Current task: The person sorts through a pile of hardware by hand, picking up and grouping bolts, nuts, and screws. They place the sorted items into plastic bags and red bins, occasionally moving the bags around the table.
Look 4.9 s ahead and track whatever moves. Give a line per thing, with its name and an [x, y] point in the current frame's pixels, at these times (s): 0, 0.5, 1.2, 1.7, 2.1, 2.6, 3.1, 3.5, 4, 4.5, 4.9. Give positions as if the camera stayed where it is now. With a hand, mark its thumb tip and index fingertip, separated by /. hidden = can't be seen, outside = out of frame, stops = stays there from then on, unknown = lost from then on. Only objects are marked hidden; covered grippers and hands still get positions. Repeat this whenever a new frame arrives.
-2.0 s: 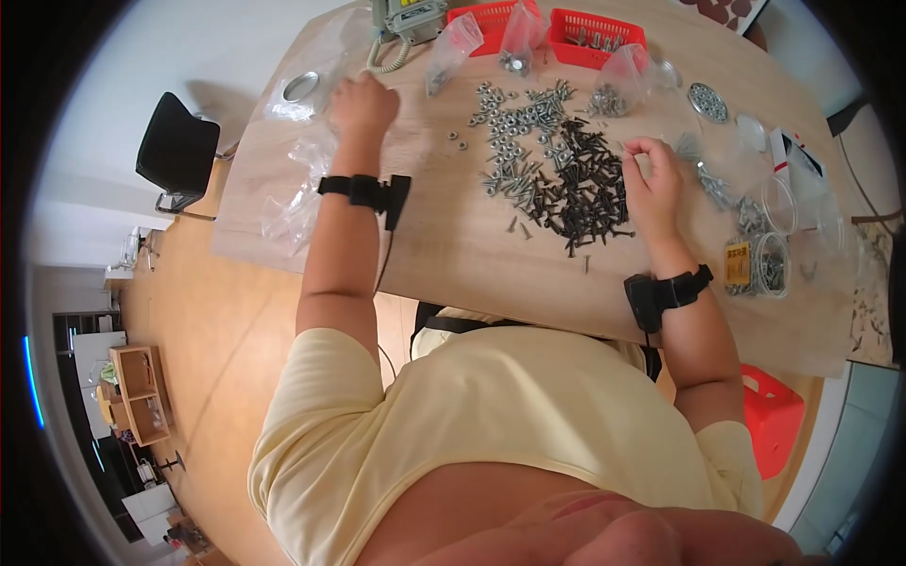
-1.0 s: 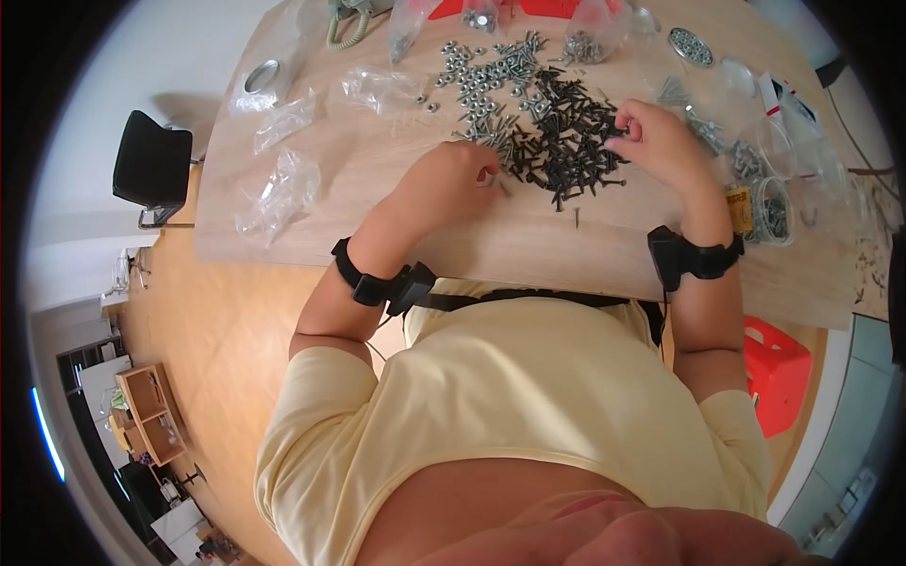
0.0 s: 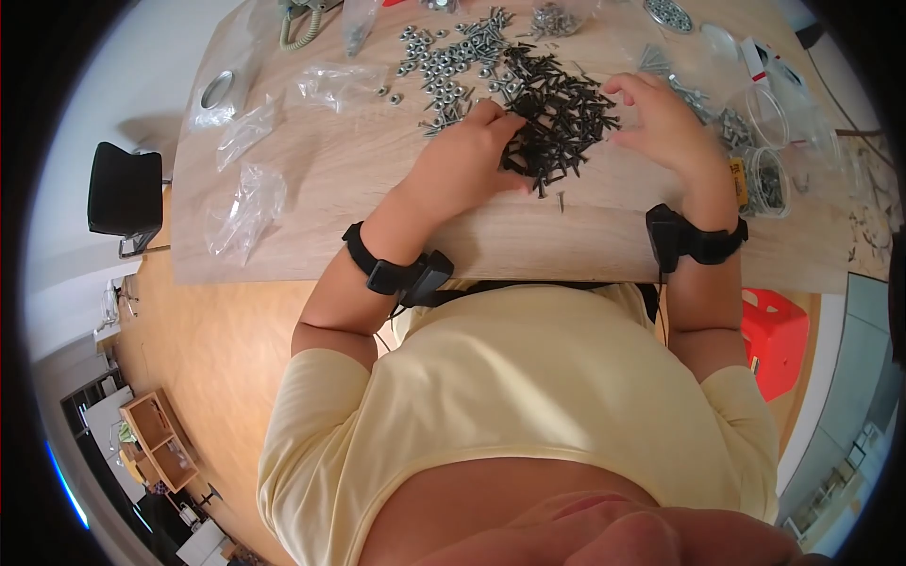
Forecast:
clear plastic bag: [340, 88] [340, 88] [340, 88] [340, 88] [340, 88] [340, 88] [295, 95] [367, 51] [449, 69] [458, 78] [445, 76]
handful of black screws: [558, 120] [558, 122] [550, 118] [533, 118] [527, 115] [520, 114] [519, 121] [538, 77] [560, 62] [509, 17] [482, 40]
left hand: [522, 179]/[520, 125] [528, 166]/[528, 121] [533, 135]/[542, 99] [522, 120]/[525, 98] [456, 69]/[453, 54] [382, 62]/[384, 50] [355, 91]/[361, 78] [358, 65]/[357, 50] [443, 84]/[445, 56] [458, 97]/[460, 64] [455, 95]/[452, 58]
right hand: [617, 140]/[611, 95] [587, 150]/[580, 97] [559, 128]/[552, 98] [544, 121]/[538, 94] [517, 156]/[507, 93] [514, 145]/[507, 112] [514, 131]/[510, 111] [517, 60]/[522, 60] [565, 18]/[541, 31] outside outside/[469, 2]

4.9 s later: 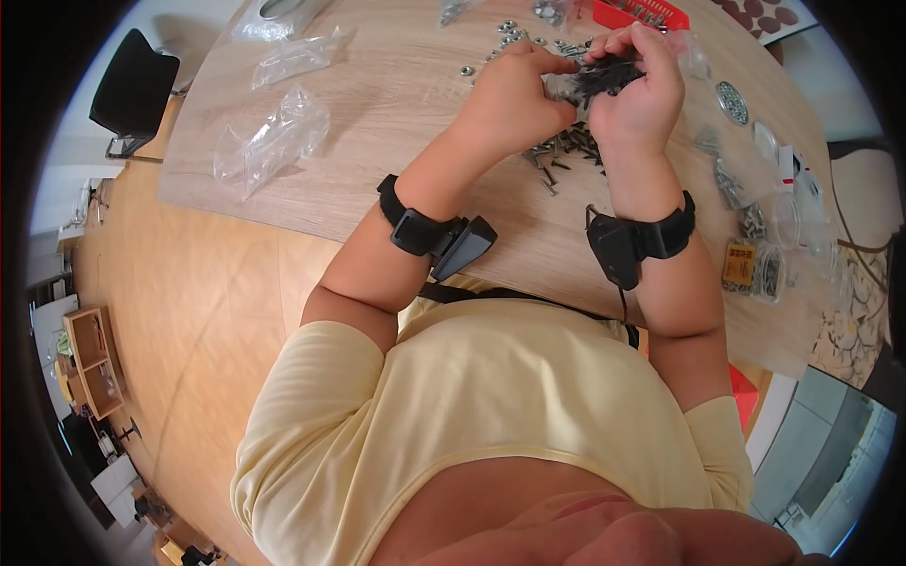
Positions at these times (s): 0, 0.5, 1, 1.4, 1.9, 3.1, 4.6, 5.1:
clear plastic bag: [562, 89] [567, 88] [559, 72] [501, 65] [436, 64] stops
left hand: [564, 110]/[570, 75] [562, 103]/[568, 63] [552, 82]/[548, 45] [481, 27]/outside [580, 148]/[591, 117] [545, 157]/[561, 149] [561, 102]/[573, 97] [589, 138]/[599, 130]
right hand: [644, 31]/[626, 42] [634, 42]/[606, 44] [659, 48]/[623, 45] [718, 117]/[707, 115] [661, 201]/[670, 153] [616, 243]/[616, 238] [594, 209]/[595, 204] [600, 199]/[633, 128]

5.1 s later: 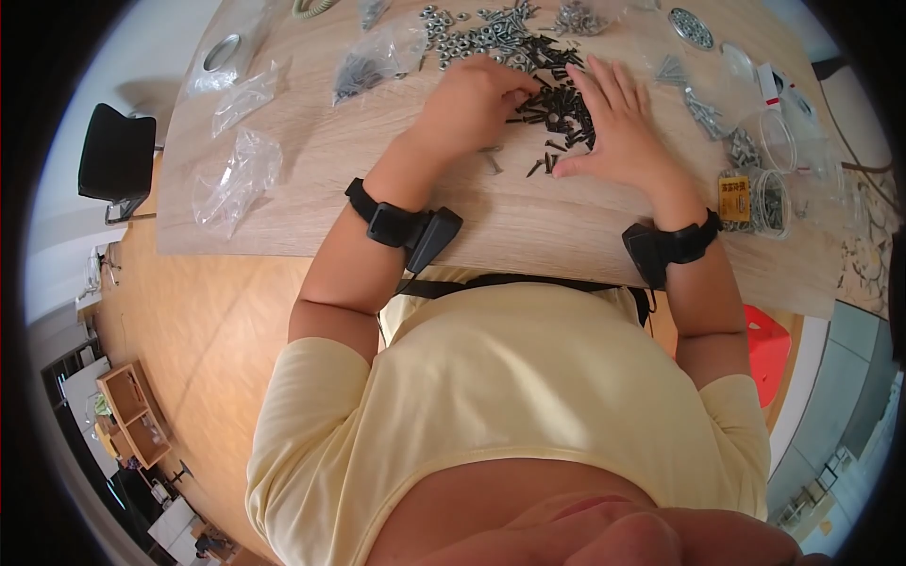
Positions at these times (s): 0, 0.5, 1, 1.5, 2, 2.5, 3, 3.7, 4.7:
clear plastic bag: [375, 65] [375, 65] [375, 65] [375, 65] [375, 65] [375, 65] [375, 65] hidden [414, 49]
handful of black screws: [563, 110] [566, 119] [566, 119] [566, 119] [566, 119] [566, 119] [562, 120] [554, 132] outside
left hand: [523, 97]/[532, 86] [532, 114]/[529, 86] [533, 56]/[543, 49] [520, 41]/[513, 31] [460, 52]/[473, 50] [462, 54]/[474, 49] [457, 41]/[469, 38] [420, 46]/[388, 21] [387, 21]/[385, 22]
right hand: [556, 158]/[571, 74] [590, 94]/[589, 67] [598, 82]/[594, 76] [583, 88]/[587, 83] [554, 53]/[538, 37] [596, 87]/[576, 78] [554, 177]/[555, 84] [544, 141]/[554, 121] outside

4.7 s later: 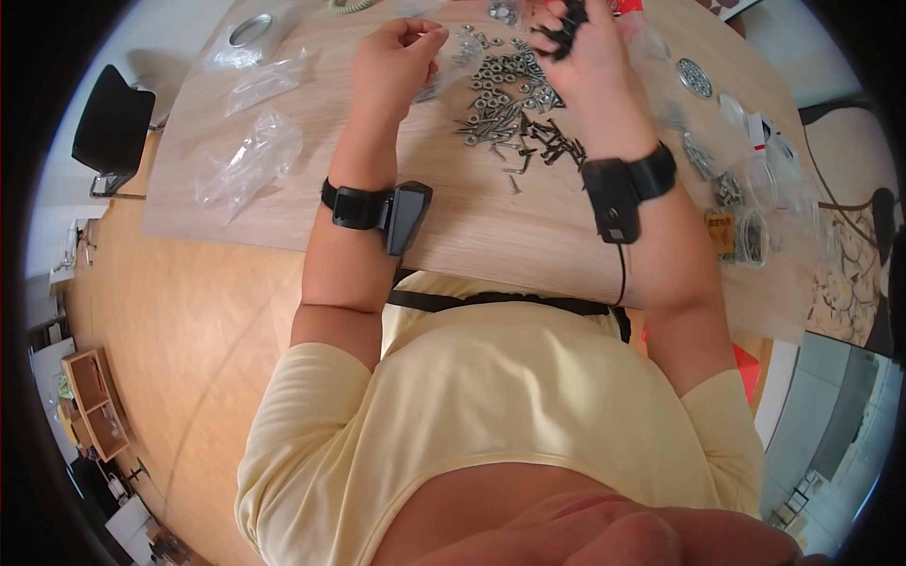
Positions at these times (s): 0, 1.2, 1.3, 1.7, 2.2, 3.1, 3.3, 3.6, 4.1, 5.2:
clear plastic bag: [450, 64] [439, 61] [441, 63] [427, 53] [443, 64] [430, 70] stops
handful of black screws: [563, 28] [451, 37] hidden hidden hidden hidden hidden hidden hidden hidden
left hand: [444, 31]/[439, 32] [423, 26]/[428, 30] [423, 28]/[426, 31] [381, 11]/[389, 18] [424, 16]/[424, 17] [547, 148]/[548, 138] [528, 121]/[529, 111] [532, 141]/[530, 130] [536, 128]/[537, 117] [516, 101]/[514, 95]
right hand: outside/[567, 1] outside/[430, 7] outside/[428, 8] [458, 62]/[464, 58] [500, 56]/[497, 54] [628, 183]/[635, 182] [625, 191]/[631, 185] [621, 193]/[627, 160] [608, 174]/[611, 161] [553, 158]/[552, 148]

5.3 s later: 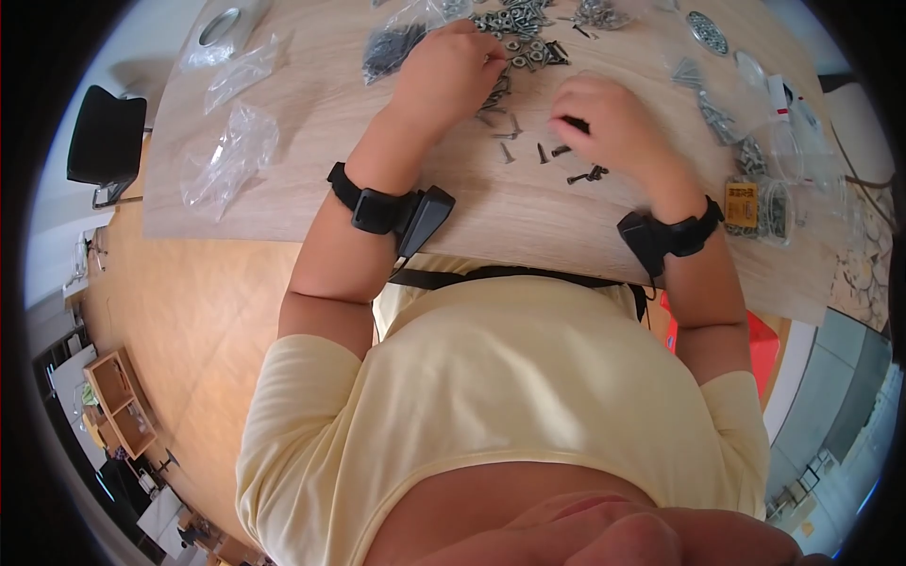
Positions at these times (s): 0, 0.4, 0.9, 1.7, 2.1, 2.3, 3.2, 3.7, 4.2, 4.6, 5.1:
clear plastic bag: [402, 40] [402, 40] [402, 40] [402, 40] [455, 13] [441, 17] [411, 38] stops
handful of black screws: [573, 126] [597, 140] [597, 140] [597, 140] [578, 144] [580, 144] [527, 95] [480, 62] [511, 80] [536, 104] [535, 103]
left hand: [501, 60]/[499, 54] [500, 60]/[498, 54] [512, 103]/[506, 98] [563, 125]/[562, 120] [458, 3]/outside outside [526, 70]/[560, 75] [470, 30]/[490, 23] [511, 48]/[534, 54] [544, 70]/[564, 86] [546, 69]/[561, 87]
right hand: [562, 123]/[560, 111] [564, 64]/[557, 42] [596, 50]/[585, 33] [626, 126]/[612, 107] [558, 182]/[556, 129] [565, 162]/[568, 140] [502, 84]/[515, 78] [537, 160]/[545, 134] [575, 153]/[572, 142] [635, 112]/[624, 72] [639, 168]/[621, 119]

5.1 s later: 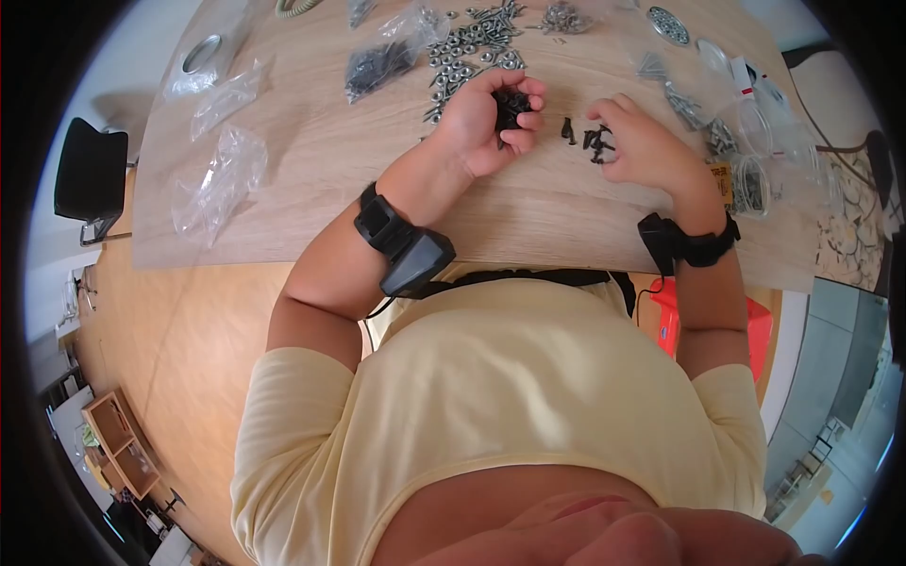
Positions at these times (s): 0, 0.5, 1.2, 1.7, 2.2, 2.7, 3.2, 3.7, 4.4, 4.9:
handful of black screws: [511, 109] [512, 111] [514, 115] [523, 116] [498, 96] [497, 96] [497, 96] [500, 100] [531, 126] [522, 116]
left hand: [518, 75]/[534, 90] [520, 75]/[534, 93] [521, 78]/[535, 97] [527, 81]/[544, 98] [499, 66]/[513, 76] [498, 65]/[512, 76] [497, 65]/[513, 78] [501, 68]/[515, 79] [538, 94]/[556, 117] [529, 84]/[543, 100]
right hand: [614, 160]/[592, 116] [589, 156]/[565, 113] [587, 136]/[578, 124] [555, 107]/[534, 87] [596, 157]/[565, 124] [566, 212]/[556, 189] [619, 215]/[611, 205] [624, 213]/[607, 188] [609, 149]/[603, 140] [610, 156]/[606, 141]

